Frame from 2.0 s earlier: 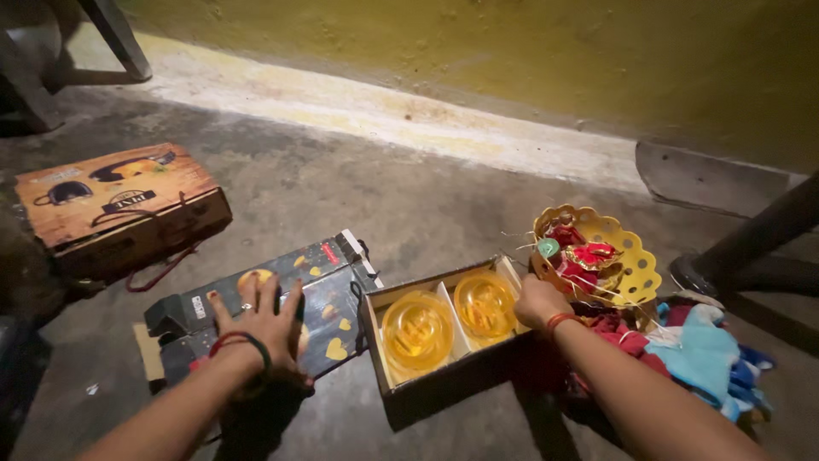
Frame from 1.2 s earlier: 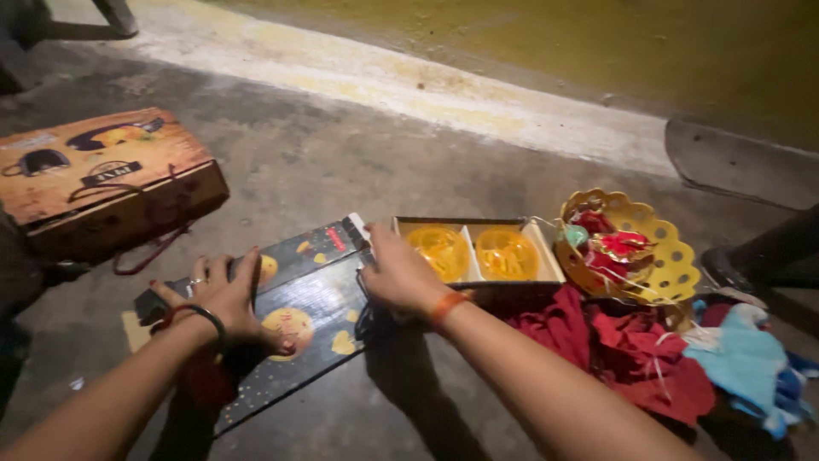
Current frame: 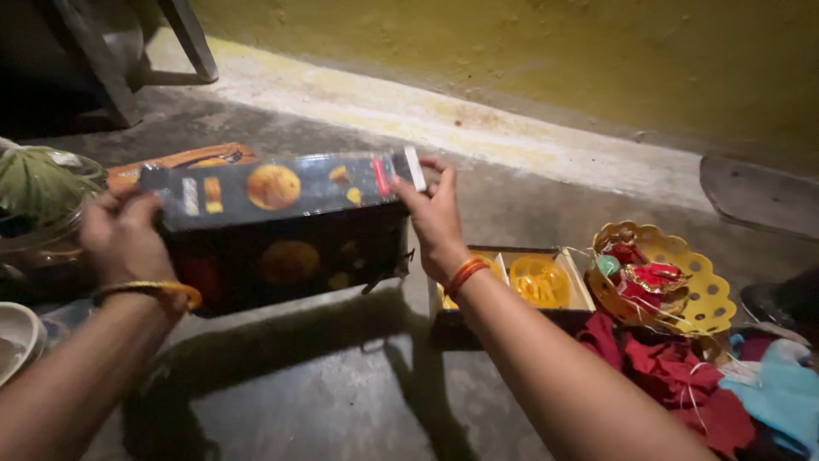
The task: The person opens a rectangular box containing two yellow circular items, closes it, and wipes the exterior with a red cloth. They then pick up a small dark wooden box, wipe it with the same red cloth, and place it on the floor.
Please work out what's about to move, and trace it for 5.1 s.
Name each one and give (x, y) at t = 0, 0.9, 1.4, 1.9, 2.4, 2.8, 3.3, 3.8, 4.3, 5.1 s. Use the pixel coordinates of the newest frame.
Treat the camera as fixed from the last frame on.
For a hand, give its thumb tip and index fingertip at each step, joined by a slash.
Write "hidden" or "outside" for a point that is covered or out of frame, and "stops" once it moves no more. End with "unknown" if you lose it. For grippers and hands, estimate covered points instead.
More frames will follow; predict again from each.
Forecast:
black gift box with gold hearts: (284, 230) (284, 348) (302, 343) (300, 334) (295, 337) (288, 342) (288, 339) (270, 348) stops
cardboard tray with two yellow bowls: (512, 288) (512, 288) (512, 288) (499, 280) (499, 286) (499, 293) (478, 267) (448, 314) (447, 319) (438, 321)
left hand: (152, 196)/(138, 186) (166, 385)/(145, 382) (344, 388)/(344, 287) (391, 385)/(420, 275) (377, 380)/(402, 299) (369, 380)/(383, 289) (369, 375)/(384, 283) (366, 378)/(373, 288) (358, 381)/(370, 283) (359, 387)/(376, 293)
right hand: (398, 185)/(419, 165) (390, 356)/(395, 355) (415, 309)/(426, 307) (562, 280)/(592, 265) (573, 303)/(568, 281) (580, 314)/(578, 301) (564, 298)/(549, 277) (538, 323)/(526, 281) (531, 333)/(512, 287) (514, 312)/(506, 288)

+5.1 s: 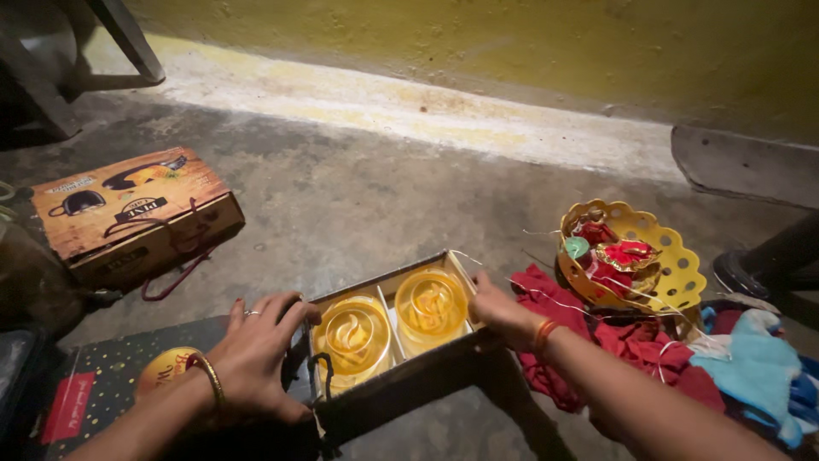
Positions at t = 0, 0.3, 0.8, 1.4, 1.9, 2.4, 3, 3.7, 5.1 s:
black gift box with gold hearts: (186, 391) (183, 390) (183, 389) (181, 396) (181, 392) (177, 400) (177, 403) (165, 397) (167, 392)
cardboard tray with two yellow bowls: (394, 329) (402, 330) (393, 328) (394, 327) (395, 337) (395, 339) (395, 338) (389, 347) (384, 345)
left hand: (301, 418)/(319, 309) (310, 420)/(329, 304) (306, 403)/(315, 289) (306, 404)/(319, 294) (300, 419)/(325, 306) (317, 439)/(322, 301) (320, 384)/(339, 342) (333, 306)/(321, 310) (266, 453)/(286, 303)
right hand: (475, 313)/(467, 287) (484, 316)/(472, 288) (479, 337)/(466, 291) (486, 326)/(479, 278) (464, 336)/(455, 299) (456, 343)/(463, 277) (408, 398)/(358, 287) (387, 405)/(352, 294) (387, 407)/(349, 293)

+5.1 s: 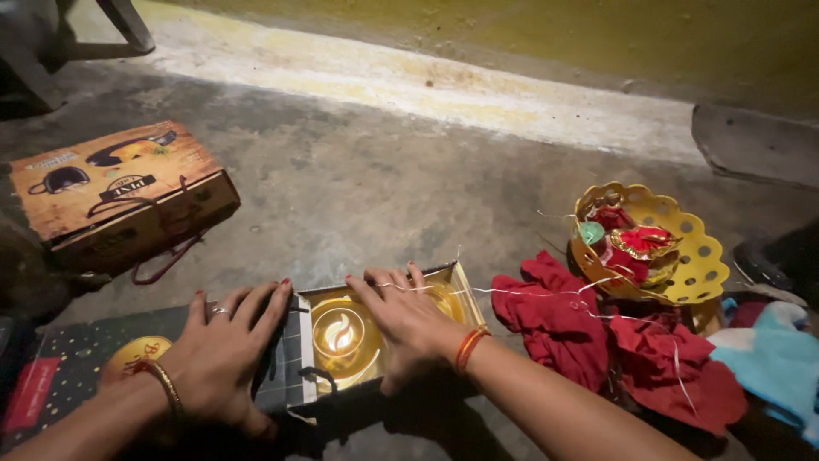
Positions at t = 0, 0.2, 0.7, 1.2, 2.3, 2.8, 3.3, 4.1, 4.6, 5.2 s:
black gift box with gold hearts: (156, 376) (161, 369) (159, 369) (155, 396) (155, 396) (168, 372) (185, 368) (174, 385) (180, 371) (208, 361)
cardboard tray with two yellow bowls: (386, 330) (383, 328) (383, 324) (382, 326) (375, 320) (381, 322) (373, 314) (366, 314) (355, 315) (364, 319)
left hand: (262, 441)/(283, 285) (260, 430)/(298, 275) (268, 432)/(300, 279) (280, 439)/(288, 286) (289, 412)/(284, 269) (283, 409)/(316, 269) (303, 407)/(308, 267) (305, 409)/(298, 268) (310, 387)/(304, 249) (330, 386)/(335, 248)
right hand: (389, 395)/(351, 275) (390, 396)/(344, 280) (380, 386)/(340, 276) (379, 379)/(342, 277) (340, 394)/(335, 276) (344, 397)/(333, 278) (379, 339)/(390, 254) (433, 266)/(427, 255) (418, 274)/(420, 264) (384, 286)/(399, 280)

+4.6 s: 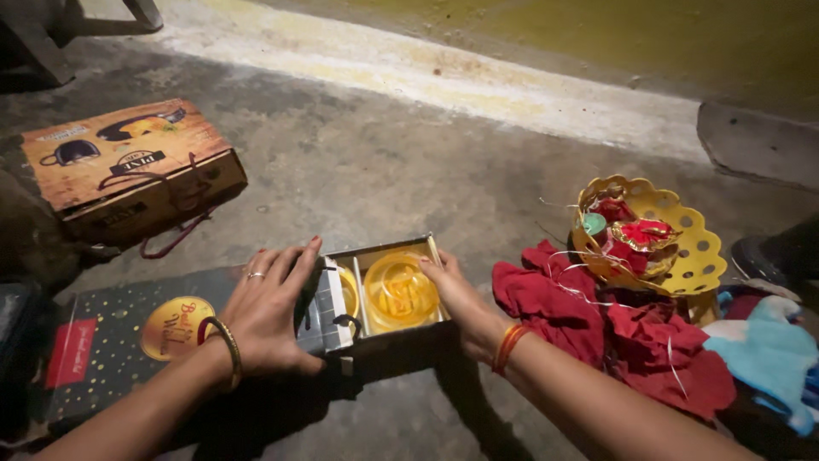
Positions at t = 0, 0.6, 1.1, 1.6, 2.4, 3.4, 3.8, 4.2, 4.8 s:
black gift box with gold hearts: (195, 343) (222, 335) (241, 323) (249, 331) (262, 333) (266, 321) (270, 329) (286, 317) (258, 319)
cardboard tray with two yellow bowls: (361, 298) (371, 301) (389, 294) (384, 273) hidden hidden hidden hidden hidden
crimson red cloth: (550, 303) (550, 303) (550, 303) (550, 303) (550, 303) (550, 303) (550, 303) (550, 303) (586, 303)
left hand: (317, 363)/(314, 231) (337, 363)/(344, 230) (355, 365)/(373, 234) (369, 364)/(369, 239) (166, 303)/(139, 271) (169, 296)/(173, 288) (167, 305)/(174, 300) (241, 271)/(189, 221) (512, 295)/(503, 273)
right hand: (423, 259)/(424, 251) (391, 269)/(404, 265) (375, 268)/(393, 271) (370, 279)/(383, 274) (382, 267)/(384, 247) (358, 275)/(356, 254) (357, 290)/(359, 259) (380, 270)/(388, 253) (522, 296)/(531, 287)

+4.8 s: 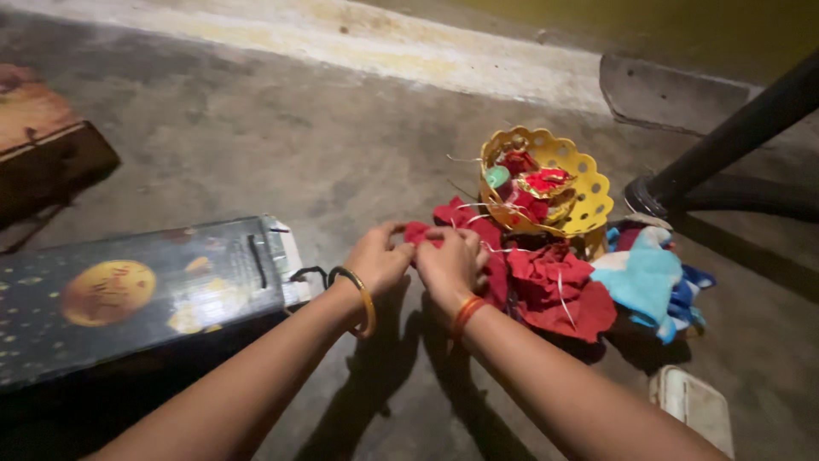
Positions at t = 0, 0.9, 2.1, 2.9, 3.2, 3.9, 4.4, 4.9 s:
black gift box with gold hearts: (141, 305) (141, 305) (186, 290) (211, 268) (209, 256) (224, 283) (222, 280) (227, 274)
crimson red cloth: (467, 243) (288, 179) (69, 283) (195, 250) (197, 244) (195, 260) (241, 240) (153, 265)
left hand: (409, 246)/(403, 227) (275, 150)/(294, 146) outside (19, 273)/(74, 270) (38, 246)/(82, 248) (102, 301)/(60, 262) (84, 300)/(72, 259) (95, 298)/(77, 256)
right hand: (419, 246)/(429, 237) (292, 158)/(289, 148) (27, 340)/(26, 269) (178, 275)/(174, 224) (179, 261)/(178, 211) (158, 296)/(174, 223) (230, 257)/(227, 211) (129, 355)/(107, 302)

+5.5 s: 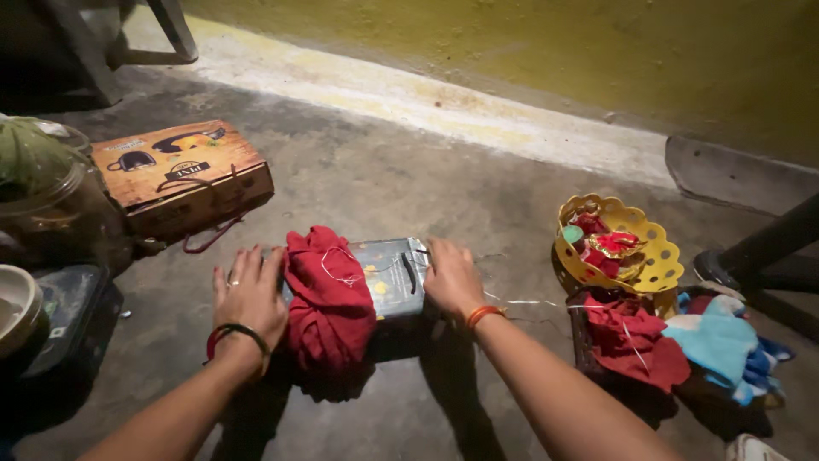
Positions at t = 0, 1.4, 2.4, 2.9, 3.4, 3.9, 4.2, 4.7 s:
black gift box with gold hearts: (339, 292) (342, 290) (342, 288) (340, 291) (335, 287) (340, 290) (332, 294) (323, 289)
crimson red cloth: (328, 301) (334, 296) (307, 286) (307, 282) (325, 290) (349, 272) (374, 267) (351, 254)
left hand: (277, 282)/(277, 244) (307, 235)/(299, 225) (264, 255)/(244, 243) (274, 258)/(244, 244) (275, 259)/(245, 245) (314, 283)/(276, 248) (318, 349)/(302, 253) (302, 343)/(293, 254)
right hand: (431, 265)/(430, 237) (341, 281)/(341, 245) (292, 281)/(292, 245) (333, 327)/(304, 294) (305, 284)/(309, 247) (375, 326)/(353, 282) (398, 321)/(387, 266) (372, 231)/(357, 227)

